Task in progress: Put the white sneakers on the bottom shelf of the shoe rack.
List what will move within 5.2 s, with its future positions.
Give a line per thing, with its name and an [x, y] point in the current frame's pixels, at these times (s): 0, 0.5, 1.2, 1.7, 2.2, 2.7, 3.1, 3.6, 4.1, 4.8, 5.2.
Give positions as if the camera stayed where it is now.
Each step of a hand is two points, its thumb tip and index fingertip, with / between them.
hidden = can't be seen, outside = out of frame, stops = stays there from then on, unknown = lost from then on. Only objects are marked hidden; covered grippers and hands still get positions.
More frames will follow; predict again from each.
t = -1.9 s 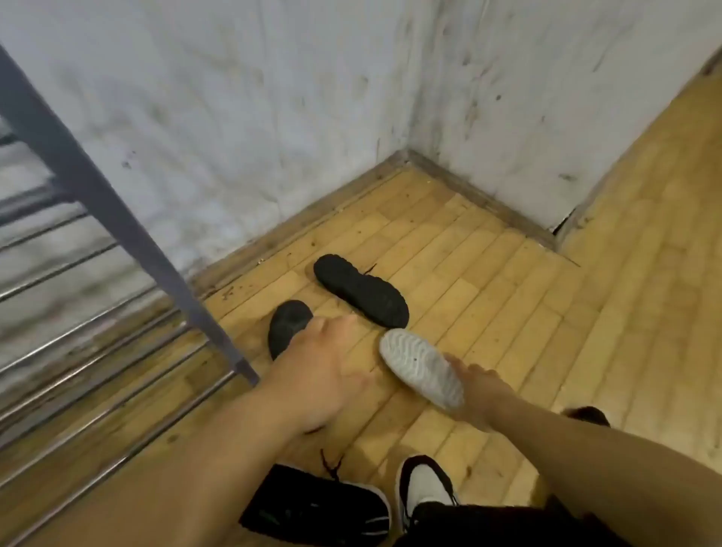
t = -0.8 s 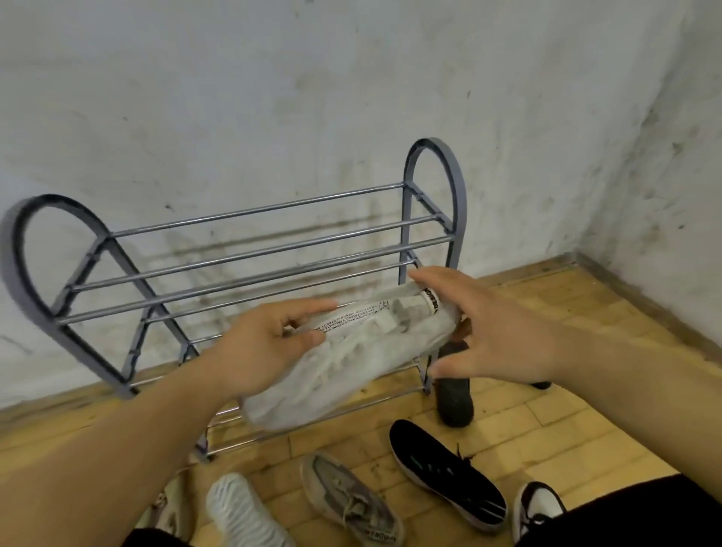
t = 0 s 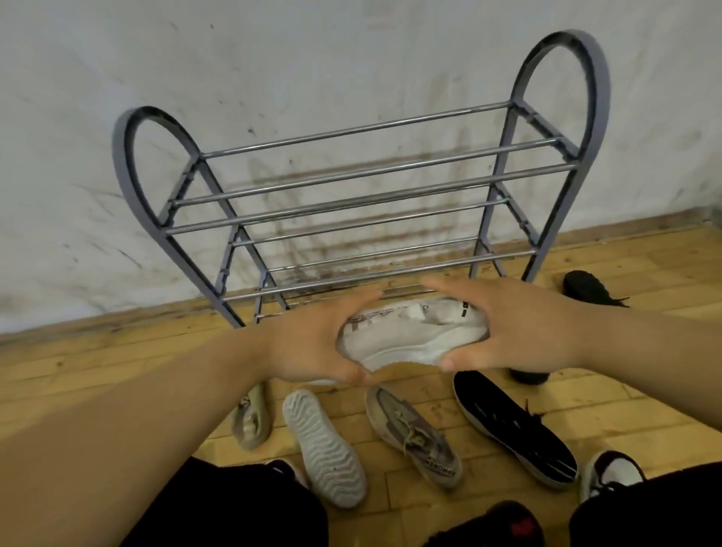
white sneaker: [395, 335] [380, 364] [367, 363] [364, 374] [364, 375] [371, 383] [355, 366] [418, 278] [534, 82] [468, 134] [466, 140]
white sneaker: [324, 448] [324, 448] [324, 444] [318, 397] [318, 398] [322, 403] [296, 393] [291, 310] [301, 106] [365, 155] [360, 141]
left hand: [373, 376]/[385, 289] [296, 395]/[307, 348] [305, 403]/[294, 381] [321, 427]/[315, 387] [330, 437]/[313, 376] [329, 448]/[318, 395] [294, 428]/[294, 387] [291, 380]/[295, 286] [364, 227]/[316, 124] [394, 224]/[364, 152] [404, 193]/[371, 132]
right hand: [442, 364]/[417, 272] [386, 371]/[392, 313] [358, 374]/[364, 327] [357, 392]/[357, 337] [371, 391]/[356, 342] [375, 405]/[360, 350] [350, 372]/[348, 332] [423, 237]/[407, 168] [614, 53]/outside [454, 176]/[481, 111] [463, 172]/[481, 105]

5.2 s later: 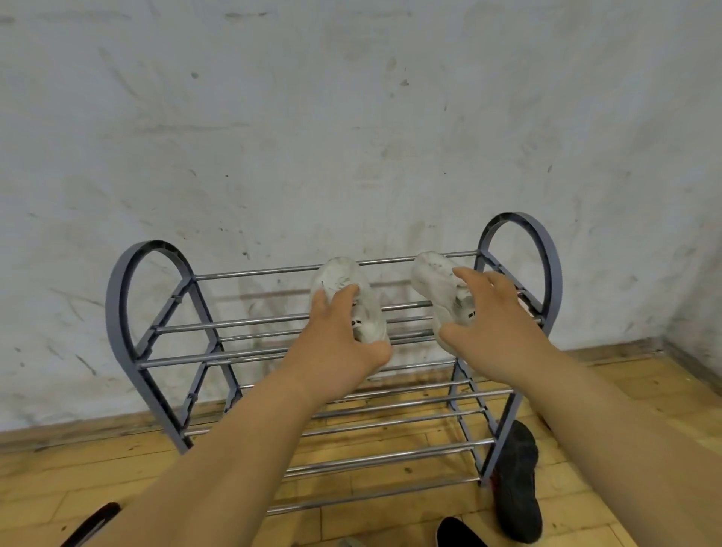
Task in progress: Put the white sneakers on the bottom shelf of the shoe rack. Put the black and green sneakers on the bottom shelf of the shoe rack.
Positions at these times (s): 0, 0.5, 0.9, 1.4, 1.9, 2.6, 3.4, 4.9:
white sneaker: [443, 295] [442, 288] [468, 266] [463, 441] [474, 516] [440, 424] [441, 423] [492, 459]
white sneaker: [350, 300] [348, 292] [376, 358] [347, 546] [366, 530] [382, 436] [405, 431] [400, 418]
black and green sneaker: [459, 535] [459, 535] [459, 535] [459, 535] [459, 535] [459, 535] [459, 535] [545, 546]
left hand: [387, 343]/[359, 282] [376, 330]/[344, 281] [356, 423]/[366, 343] outside/[364, 523] outside/[377, 538] [406, 467]/[392, 445] [428, 475]/[413, 438] outside/[507, 462]
right hand: [442, 324]/[455, 267] [430, 324]/[455, 277] [482, 320]/[503, 255] [519, 468]/[478, 407] [492, 537]/[476, 491] [435, 458]/[444, 442] [442, 460]/[443, 438] outside/[504, 467]

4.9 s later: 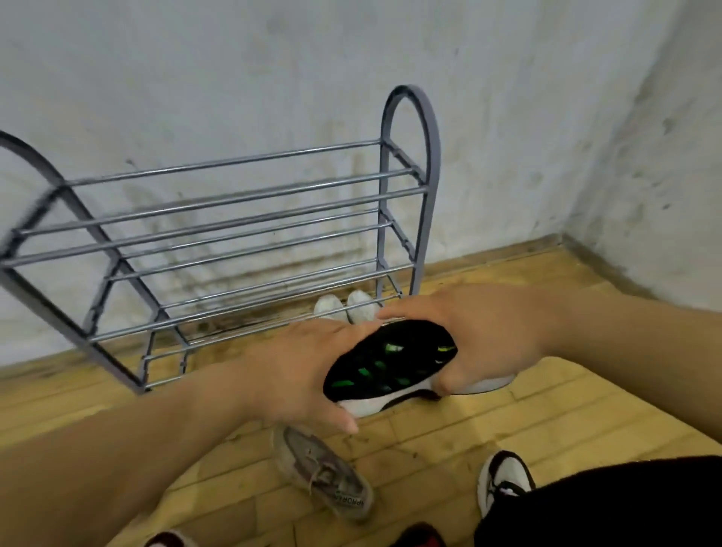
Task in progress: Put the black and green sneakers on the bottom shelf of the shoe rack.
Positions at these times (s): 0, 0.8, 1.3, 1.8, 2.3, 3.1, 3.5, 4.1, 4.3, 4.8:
black and green sneaker: [400, 363] outside outside outside outside outside outside outside outside [344, 149]
black and green sneaker: hidden outside outside outside outside outside outside outside outside [173, 198]
left hand: [366, 421]/[385, 315] outside outside outside outside outside outside outside outside [173, 184]/[183, 127]
right hand: [433, 381]/[373, 313] outside outside outside outside outside outside outside outside [369, 150]/[372, 119]

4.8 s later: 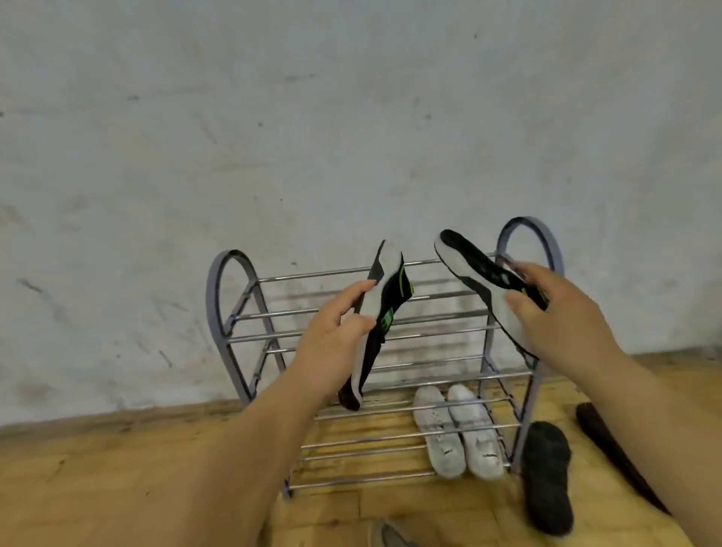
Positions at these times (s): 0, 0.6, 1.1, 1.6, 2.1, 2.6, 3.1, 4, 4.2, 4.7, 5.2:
black and green sneaker: [491, 288] [451, 288] [450, 272] [450, 272] [450, 272] [450, 272] [456, 287] [434, 339] [434, 436] [382, 476] [427, 407]
black and green sneaker: [376, 324] [382, 291] [416, 316] [431, 360] [514, 335] [535, 323] [530, 302] [549, 287] [525, 289] [555, 446] [487, 421]
left hand: [376, 314]/[383, 275] [375, 281]/[379, 248] [381, 293]/[411, 264] [390, 303]/[417, 287] [465, 367]/[443, 289] [482, 297]/[451, 256] [481, 299]/[458, 280] [399, 384]/[413, 336] [383, 458]/[412, 415] [372, 489]/[391, 450] [417, 444]/[417, 408]
right hand: [510, 287]/[511, 261] [457, 273]/[469, 251] [478, 331]/[487, 237] [512, 365]/[496, 278] [566, 342]/[567, 282] [590, 310]/[578, 287] [592, 300]/[583, 286] [601, 301]/[590, 286] [581, 311]/[562, 297] [586, 427]/[571, 433] [522, 417]/[511, 410]

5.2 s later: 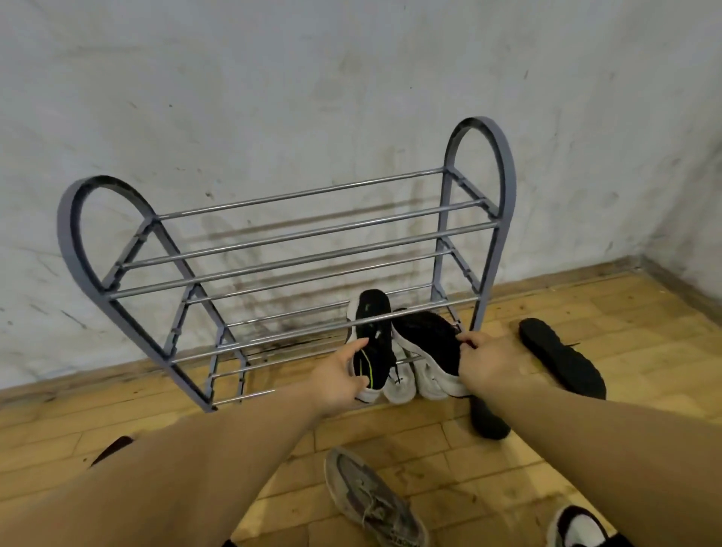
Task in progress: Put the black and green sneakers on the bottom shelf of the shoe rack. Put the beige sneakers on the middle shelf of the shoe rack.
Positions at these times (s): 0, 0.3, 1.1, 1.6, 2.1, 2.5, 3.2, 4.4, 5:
black and green sneaker: [371, 342] [367, 323] [366, 324] [388, 316] [391, 317] [391, 325] stops
black and green sneaker: [432, 350] [410, 316] [427, 312] [430, 309] [430, 312] [434, 320] stops
beige sneaker: [373, 500] [373, 500] [373, 500] [373, 500] [373, 500] [373, 500] [372, 501] [455, 352] outside
left hand: [360, 382]/[361, 344] [363, 361]/[360, 332] [372, 377]/[363, 339] [399, 364]/[390, 339] [404, 377]/[396, 328] [377, 448]/[380, 381] [337, 538]/[343, 471] [450, 454]/[435, 368] outside/[717, 519]
right hand: [467, 342]/[456, 336] [440, 318]/[434, 315] [430, 349]/[442, 317] [436, 350]/[447, 324] [437, 351]/[444, 320] [437, 427]/[448, 404] outside/[406, 494] [476, 323]/[454, 286] outside

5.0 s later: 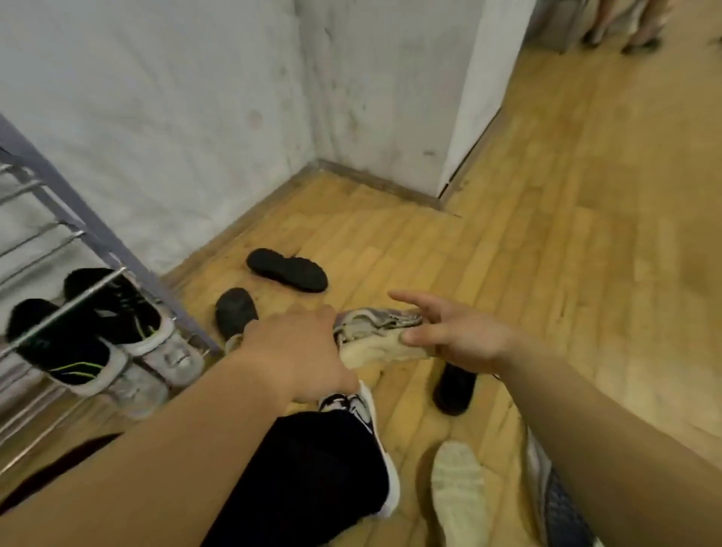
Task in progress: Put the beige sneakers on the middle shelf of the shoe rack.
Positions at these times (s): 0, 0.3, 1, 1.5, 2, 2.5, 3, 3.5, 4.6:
beige sneaker: [361, 336] [381, 351] [364, 368] [372, 373] [394, 392] [346, 371] outside outside outside
beige sneaker: [459, 496] [459, 496] [459, 496] [464, 461] [480, 451] [444, 382] outside outside outside
left hand: [369, 388]/[337, 329] [395, 391]/[366, 335] [390, 408]/[346, 349] [396, 416]/[357, 355] [406, 437]/[379, 365] [352, 424]/[334, 337] outside outside outside
right hand: [398, 342]/[387, 299] [457, 385]/[464, 384] [468, 421]/[471, 386] [436, 460]/[464, 411] [461, 498]/[484, 428] [433, 417]/[454, 354] outside outside [44, 303]/[32, 252]

